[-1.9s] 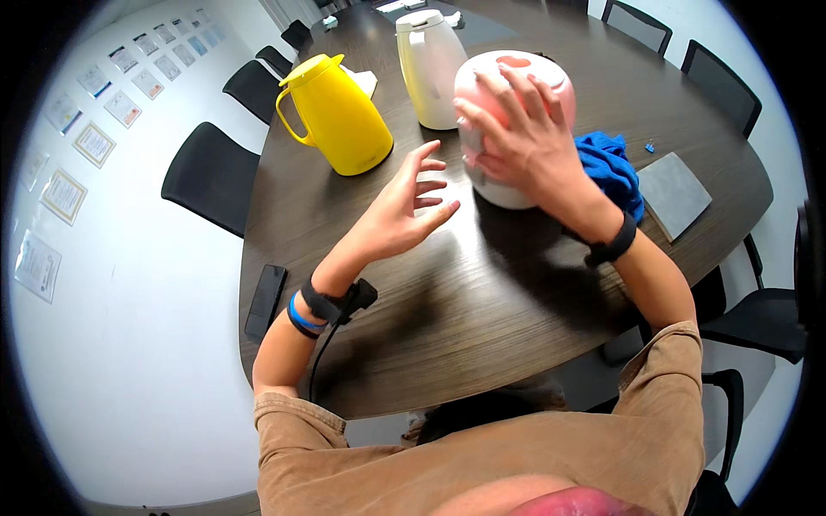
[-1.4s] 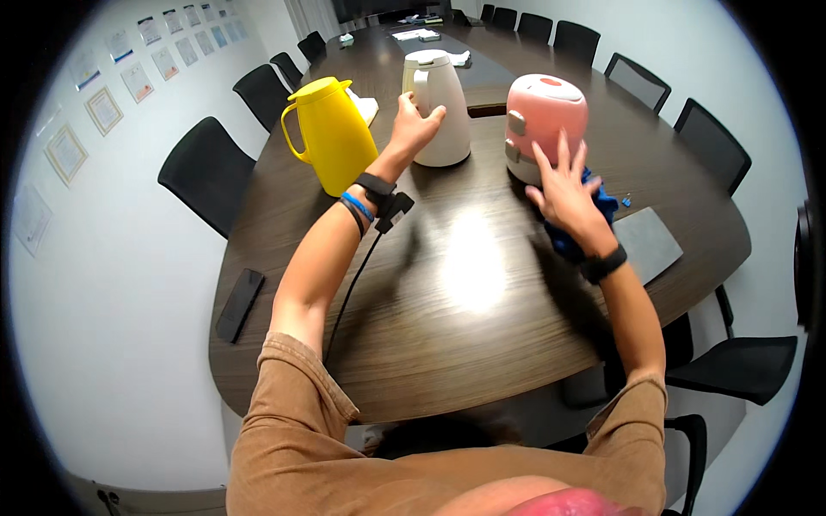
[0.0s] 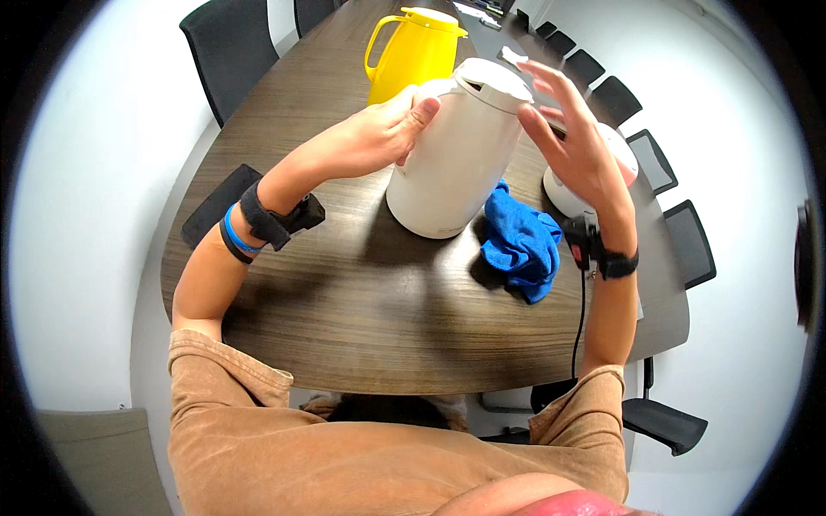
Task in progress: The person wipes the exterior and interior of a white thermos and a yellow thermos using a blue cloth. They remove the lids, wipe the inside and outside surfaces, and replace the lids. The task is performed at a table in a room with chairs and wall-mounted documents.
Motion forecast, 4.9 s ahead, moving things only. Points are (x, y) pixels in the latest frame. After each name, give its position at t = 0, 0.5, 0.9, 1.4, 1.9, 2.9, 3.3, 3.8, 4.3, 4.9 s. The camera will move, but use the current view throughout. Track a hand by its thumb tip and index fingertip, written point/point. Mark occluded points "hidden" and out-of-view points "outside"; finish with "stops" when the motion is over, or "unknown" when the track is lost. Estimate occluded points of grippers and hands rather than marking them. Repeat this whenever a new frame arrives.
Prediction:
white thermos jug: (456, 157) (448, 161) (452, 158) (455, 160) (461, 161) (459, 160) (457, 159) (500, 155) stops
white thermos lid with black stopper: (494, 81) (484, 82) (491, 83) (494, 83) (500, 85) (503, 75) (562, 103) (530, 265) (532, 282) (521, 246)
left hand: (439, 99)/(433, 125) (430, 126)/(424, 119) (432, 121)/(423, 113) (428, 122)/(421, 111) (417, 117)/(412, 112) (418, 118)/(411, 115) (412, 112)/(401, 114) (354, 195)/(332, 169) (458, 300)/(493, 251) (457, 269)/(509, 219)
right hand: (512, 117)/(520, 74) (472, 109)/(454, 71) (498, 79)/(472, 56) (493, 100)/(463, 62) (484, 98)/(456, 57) (501, 102)/(458, 53) (548, 137)/(560, 72) (471, 270)/(495, 248) (512, 267)/(523, 232) (521, 249)/(518, 212)

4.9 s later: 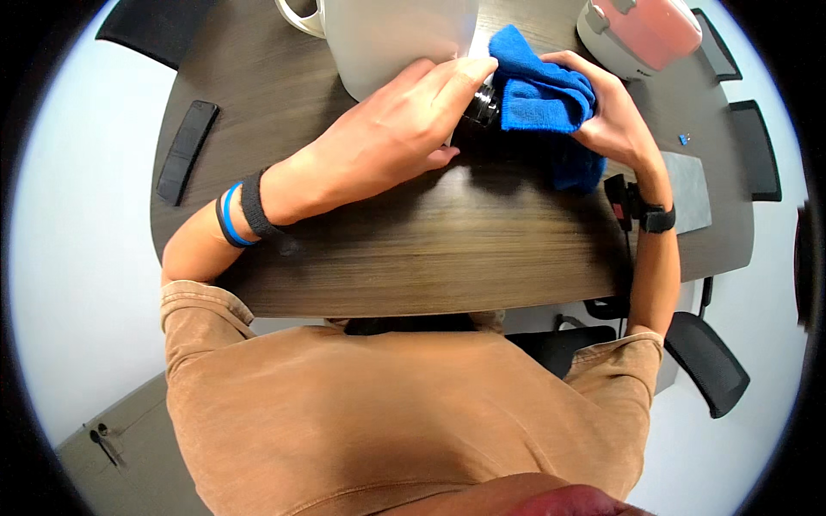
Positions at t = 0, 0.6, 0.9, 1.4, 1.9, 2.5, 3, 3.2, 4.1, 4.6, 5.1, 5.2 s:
white thermos lid with black stopper: (475, 106) (472, 115) (463, 124) (486, 108) (520, 59) (539, 67) (523, 92) (528, 123) (515, 65) (497, 37) (534, 67) (525, 60)
blue cloth: (545, 101) (536, 126) (526, 125) (535, 145) (537, 169) (610, 151) (611, 120) (603, 110) (596, 119) (568, 116) stops
left hand: (453, 146)/(511, 68) (458, 158)/(495, 78) (453, 158)/(474, 106) (477, 169)/(487, 77) (508, 133)/(562, 60) (510, 118)/(593, 79) (488, 140)/(572, 101) (481, 173)/(578, 115) (481, 107)/(564, 76) (473, 77)/(550, 38) (525, 116)/(529, 8) (520, 103)/(524, 0)
right hand: (551, 114)/(538, 63) (549, 149)/(525, 101) (534, 153)/(505, 93) (524, 154)/(511, 93) (521, 165)/(512, 131) (580, 130)/(584, 80) (589, 108)/(594, 70) (572, 118)/(592, 71) (582, 98)/(603, 49) (568, 85)/(573, 55) (564, 113)/(573, 76) (560, 120)/(565, 80)

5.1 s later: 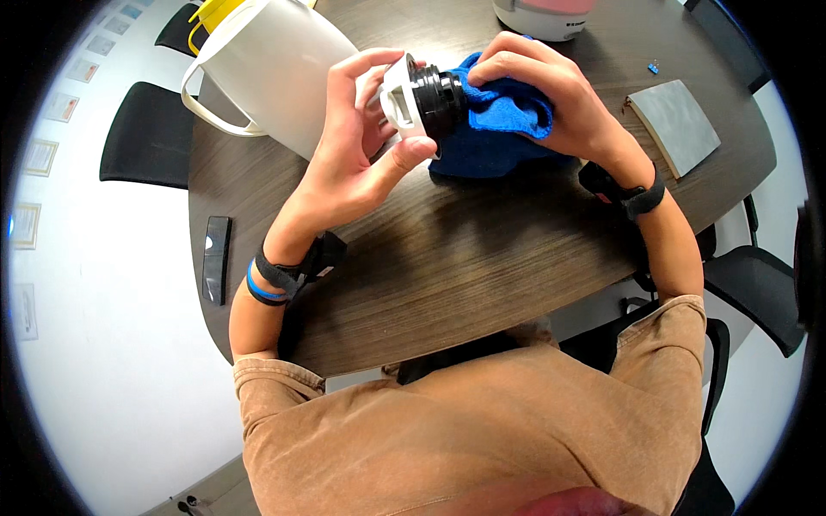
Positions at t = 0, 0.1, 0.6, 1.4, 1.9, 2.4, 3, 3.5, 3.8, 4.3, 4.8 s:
white thermos lid with black stopper: (421, 99) (409, 98) (390, 89) (426, 107) (428, 112) (432, 130) (426, 142) (423, 139) (436, 133) (437, 119) (445, 111)
blue cloth: (494, 119) (490, 118) (498, 119) (494, 117) (488, 132) (530, 79) (459, 126) (453, 122) (475, 123) (487, 129) (484, 131)
left hand: (434, 149)/(391, 47) (422, 140)/(383, 43) (393, 122)/(363, 40) (424, 134)/(391, 52) (441, 139)/(415, 51) (443, 165)/(429, 73) (443, 159)/(416, 81) (438, 156)/(410, 74) (439, 156)/(422, 79) (437, 143)/(420, 65) (439, 133)/(429, 74)
right hand: (494, 114)/(470, 79) (494, 123)/(468, 87) (492, 138)/(452, 93) (479, 128)/(461, 72) (468, 155)/(447, 74) (519, 56)/(523, 43) (482, 161)/(434, 107) (446, 130)/(423, 87) (468, 155)/(440, 81) (476, 162)/(445, 66) (469, 162)/(439, 50)

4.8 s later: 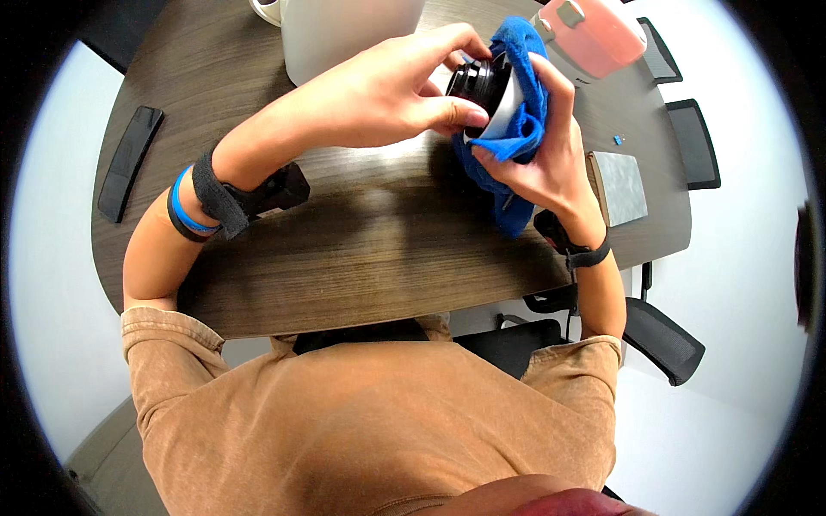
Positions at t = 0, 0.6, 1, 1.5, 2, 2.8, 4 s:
white thermos lid with black stopper: (488, 95) (492, 97) (486, 102) (475, 114) (469, 127) (481, 95) (468, 145)
blue cloth: (514, 129) (522, 129) (522, 115) (529, 140) (531, 127) (541, 123) (526, 146)
left hand: (471, 110)/(488, 59) (464, 122)/(505, 73) (473, 122)/(495, 65) (439, 125)/(496, 106) (431, 129)/(497, 106) (442, 104)/(502, 74) (415, 136)/(501, 129)
right hand: (476, 147)/(526, 51) (482, 141)/(523, 45) (480, 146)/(520, 52) (502, 153)/(518, 80) (520, 148)/(522, 113) (537, 117)/(553, 91) (520, 138)/(511, 113)

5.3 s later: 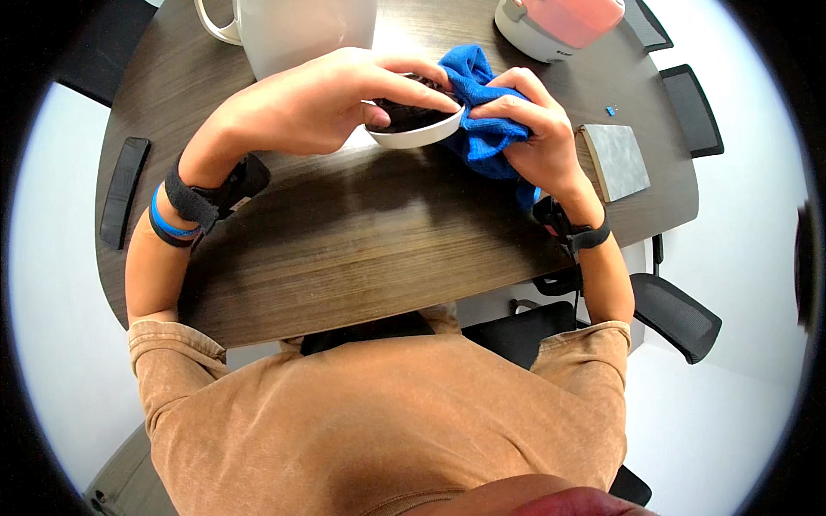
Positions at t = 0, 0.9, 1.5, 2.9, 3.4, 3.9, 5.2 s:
white thermos jug: (307, 31) (307, 31) (307, 31) (310, 2) (305, 13) (315, 24) (336, 25)
white thermos lid with black stopper: (414, 116) (436, 96) (417, 101) (431, 51) stops
blue cloth: (487, 116) (466, 131) (516, 99) outside outside outside outside
left hand: (370, 110)/(456, 107) (414, 108)/(472, 57) (420, 122)/(433, 74) outside outside outside outside
right hand: (490, 131)/(472, 111) (477, 137)/(508, 40) (509, 122)/(486, 51) unknown

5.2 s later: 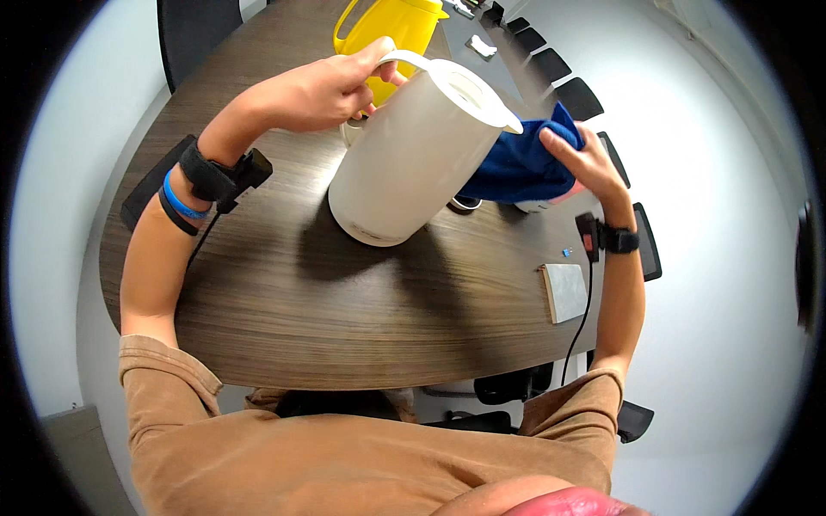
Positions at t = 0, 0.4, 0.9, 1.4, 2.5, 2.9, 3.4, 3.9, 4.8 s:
white thermos jug: (416, 152) (396, 160) (407, 157) (397, 165) (395, 162) (403, 156) (379, 174) (406, 125) (410, 135)
blue cloth: (527, 160) (478, 110) (537, 119) (465, 106) (445, 85) (489, 98) (443, 119) (443, 168) (483, 164)
left hand: (363, 88)/(394, 58) (361, 88)/(397, 60) (360, 91)/(392, 62) (356, 91)/(386, 66) (353, 97)/(389, 56) (362, 89)/(384, 69) (365, 101)/(377, 76) (372, 146)/(419, 107) (411, 140)/(446, 50)
right hand: (549, 132)/(552, 148) (463, 159)/(463, 90) (527, 112)/(532, 108) (441, 154)/(458, 95) (455, 103)/(435, 58) (508, 112)/(470, 103) (433, 150)/(458, 90) (431, 186)/(459, 140) (454, 173)/(499, 127)

